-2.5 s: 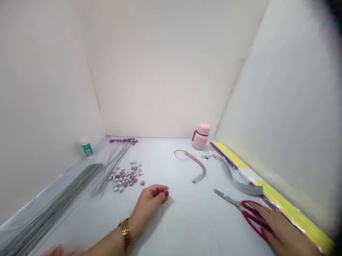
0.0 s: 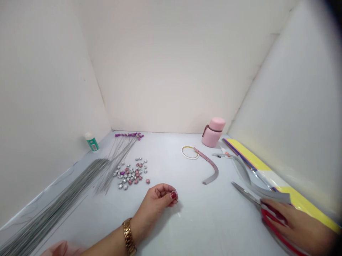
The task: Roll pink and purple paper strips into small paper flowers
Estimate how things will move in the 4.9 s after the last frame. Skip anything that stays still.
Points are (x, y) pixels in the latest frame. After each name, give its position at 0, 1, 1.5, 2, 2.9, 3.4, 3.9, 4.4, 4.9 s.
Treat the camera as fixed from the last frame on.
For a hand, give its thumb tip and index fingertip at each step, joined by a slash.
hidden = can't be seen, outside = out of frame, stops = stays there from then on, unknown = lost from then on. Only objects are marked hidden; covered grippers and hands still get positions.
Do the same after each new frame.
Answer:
small folded pink paper flower: (174, 193) (180, 201) (181, 199) (179, 196) (180, 196) (179, 196) (179, 197) (177, 199) (177, 197)
left hand: (177, 193)/(177, 194) (181, 201)/(182, 201) (181, 201)/(186, 200) (181, 196)/(184, 195) (179, 201)/(183, 195) (179, 198)/(182, 193) (177, 202)/(183, 197) (175, 203)/(178, 204) (174, 202)/(177, 202)
right hand: (266, 214)/(260, 205) (181, 194)/(181, 201) (182, 192)/(182, 201) (181, 198)/(179, 200) (183, 196)/(181, 199) (183, 199)/(177, 198) stops

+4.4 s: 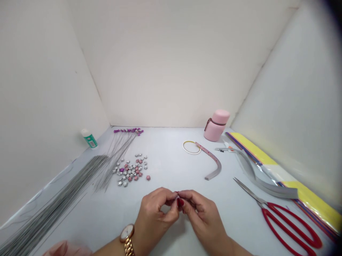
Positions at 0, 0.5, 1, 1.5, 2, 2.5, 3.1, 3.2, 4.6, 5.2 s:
left hand: (175, 201)/(179, 202) (174, 200)/(178, 200) (177, 195)/(181, 195) (177, 199)/(182, 194) (177, 197)/(182, 191) (175, 200)/(179, 200) (176, 197)/(179, 196) (176, 196)/(181, 193) stops
right hand: (181, 200)/(175, 197) (183, 199)/(176, 196) (183, 198)/(176, 192) (184, 195)/(177, 191) (184, 196)/(177, 191) (184, 201)/(175, 195) (184, 197)/(175, 190) (184, 196)/(176, 191) stops

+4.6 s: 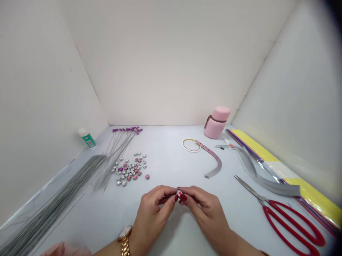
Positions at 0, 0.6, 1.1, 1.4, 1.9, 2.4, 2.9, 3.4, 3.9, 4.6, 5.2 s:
left hand: (176, 196)/(182, 194) (174, 198)/(181, 192) (174, 199)/(182, 191) (175, 197)/(181, 192) (175, 198)/(181, 194) (175, 200)/(182, 193) (175, 199)/(180, 195) (174, 198)/(178, 200) (175, 193)/(181, 189) (174, 200)/(179, 196) (174, 203)/(179, 205)
right hand: (185, 196)/(177, 191) (183, 198)/(176, 192) (183, 196)/(178, 193) (183, 197)/(177, 192) (183, 196)/(177, 193) (184, 197)/(177, 194) (184, 198)/(176, 196) (182, 201)/(174, 197) (182, 195)/(175, 193) (182, 200)/(175, 195) (184, 204)/(175, 199)

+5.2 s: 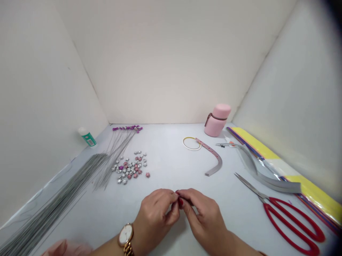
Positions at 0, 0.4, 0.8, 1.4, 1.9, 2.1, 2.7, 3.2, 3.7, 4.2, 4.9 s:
left hand: (174, 201)/(180, 203) (174, 198)/(177, 195) (174, 198)/(179, 198) (175, 198)/(181, 195) (173, 198)/(175, 204) (173, 197)/(175, 202) (174, 196)/(180, 191) (174, 197)/(179, 197) stops
right hand: (185, 201)/(175, 197) (185, 198)/(177, 193) (185, 197)/(176, 189) (186, 196)/(177, 191) (185, 200)/(175, 194) (184, 199)/(174, 194) (187, 195)/(178, 190) (185, 197)/(177, 195) (185, 197)/(176, 191) stops

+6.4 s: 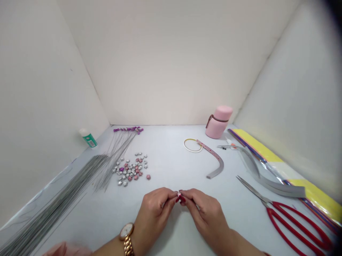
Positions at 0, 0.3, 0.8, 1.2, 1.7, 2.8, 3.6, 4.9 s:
bunch of pink patterned paper strips: (219, 158) (219, 158) (219, 158) (219, 158) (219, 158) (217, 165) (174, 199) (245, 162)
left hand: (176, 198)/(182, 200) (177, 196)/(180, 202) (178, 199)/(181, 199) (178, 198)/(182, 198) (172, 193)/(176, 193) (172, 192)/(179, 187) (171, 187)/(167, 198) (170, 186)/(171, 198)
right hand: (187, 198)/(178, 198) (183, 199)/(179, 201) (181, 191)/(181, 205) (180, 191)/(180, 206) (178, 192)/(177, 204) (216, 165)/(216, 168) (171, 195)/(171, 203) (242, 157)/(244, 164)

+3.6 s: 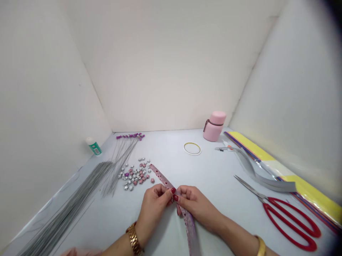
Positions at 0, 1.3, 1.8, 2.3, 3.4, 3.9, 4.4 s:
bunch of pink patterned paper strips: (178, 198) (239, 161) (229, 166) stops
single pink patterned paper strip: hidden (171, 192) (175, 191) (177, 190) (181, 192) (185, 198) (183, 208)
left hand: (175, 188)/(172, 198) (174, 187)/(175, 197) (178, 187)/(179, 198) (171, 184)/(177, 185) (181, 196)/(185, 196) (183, 200)/(190, 197) (185, 200)/(190, 204)
right hand: (175, 194)/(176, 202) (237, 156)/(239, 163) (204, 181)/(200, 168) (199, 184)/(193, 186) (195, 187)/(190, 186) (194, 187)/(192, 190) (188, 192)/(189, 192)

